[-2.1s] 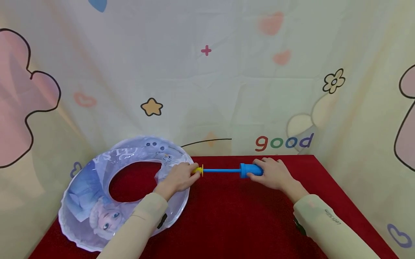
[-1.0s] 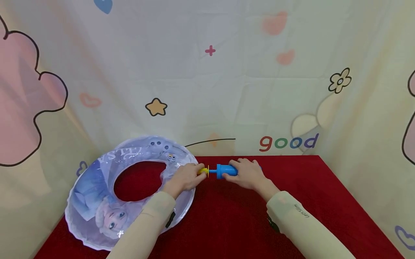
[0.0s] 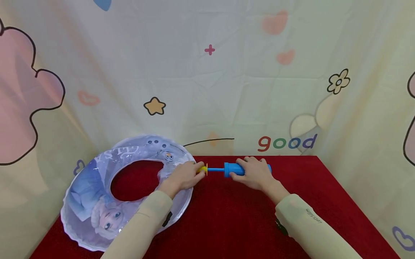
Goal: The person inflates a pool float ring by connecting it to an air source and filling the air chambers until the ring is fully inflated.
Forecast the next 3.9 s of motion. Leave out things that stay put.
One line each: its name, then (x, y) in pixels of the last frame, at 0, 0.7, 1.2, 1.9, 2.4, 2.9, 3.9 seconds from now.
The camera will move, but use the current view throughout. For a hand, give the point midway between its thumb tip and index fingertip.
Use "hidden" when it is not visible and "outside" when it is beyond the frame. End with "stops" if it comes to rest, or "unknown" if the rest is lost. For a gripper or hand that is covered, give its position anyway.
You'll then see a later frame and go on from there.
blue hand air pump with yellow nozzle: (230, 170) (229, 170) (245, 171) (217, 170) (243, 171) stops
right hand: (234, 166) (234, 167) (248, 167) (222, 167) (248, 168) stops

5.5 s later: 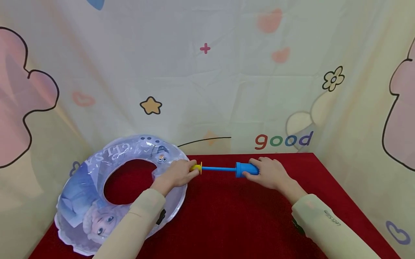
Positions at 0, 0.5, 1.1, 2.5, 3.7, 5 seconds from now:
blue hand air pump with yellow nozzle: (242, 170) (228, 169) (222, 168) (217, 170) (223, 170) (244, 172)
right hand: (246, 166) (233, 166) (228, 165) (223, 166) (228, 167) (248, 168)

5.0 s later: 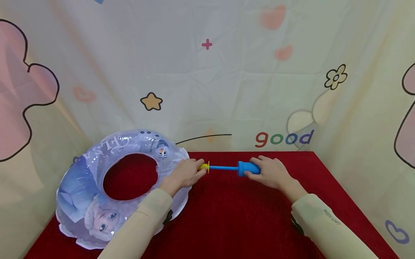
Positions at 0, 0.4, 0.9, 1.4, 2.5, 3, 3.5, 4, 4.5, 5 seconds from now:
blue hand air pump with yellow nozzle: (244, 169) (218, 166) (235, 169) (255, 170) (238, 170) (259, 171) (229, 169) (235, 170) (260, 169) (236, 168)
right hand: (247, 166) (224, 164) (241, 165) (259, 166) (244, 167) (264, 168) (235, 168) (243, 170) (265, 167) (240, 165)

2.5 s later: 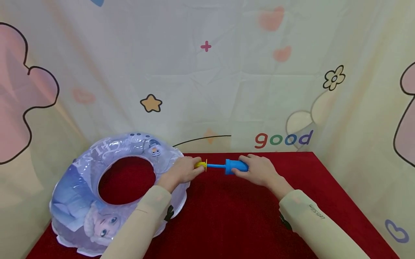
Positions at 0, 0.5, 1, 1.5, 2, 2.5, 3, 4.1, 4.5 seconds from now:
blue hand air pump with yellow nozzle: (231, 167) (252, 167) (222, 167) (229, 168) (253, 166) (229, 166) (225, 166) (229, 167) (222, 166)
right hand: (237, 164) (256, 164) (229, 166) (236, 167) (257, 163) (234, 163) (231, 164) (234, 164) (228, 164)

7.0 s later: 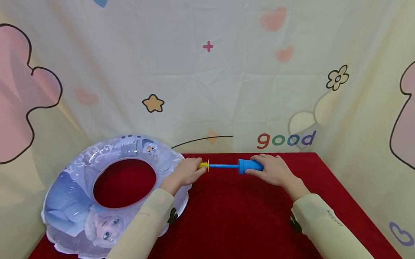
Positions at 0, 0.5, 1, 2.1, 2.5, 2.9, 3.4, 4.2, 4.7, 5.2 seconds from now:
blue hand air pump with yellow nozzle: (244, 166) (217, 166) (232, 167) (216, 166) (230, 167) (253, 166) (236, 165) (235, 166) (250, 166) (224, 165)
right hand: (248, 162) (223, 163) (237, 164) (223, 163) (236, 164) (257, 162) (240, 162) (241, 163) (254, 162) (228, 161)

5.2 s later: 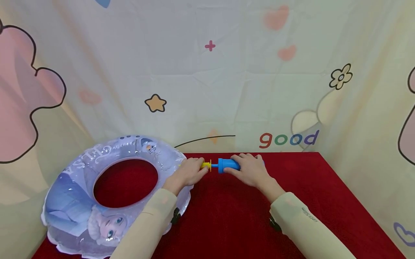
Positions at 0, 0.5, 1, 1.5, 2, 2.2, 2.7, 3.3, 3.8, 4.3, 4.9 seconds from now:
blue hand air pump with yellow nozzle: (224, 165) (225, 165) (251, 166) (232, 167) (224, 167) (237, 167) (255, 166) (227, 166) (229, 167) (252, 167) (218, 166)
right hand: (229, 162) (232, 162) (256, 163) (237, 163) (230, 163) (242, 164) (258, 163) (232, 163) (235, 163) (257, 163) (225, 163)

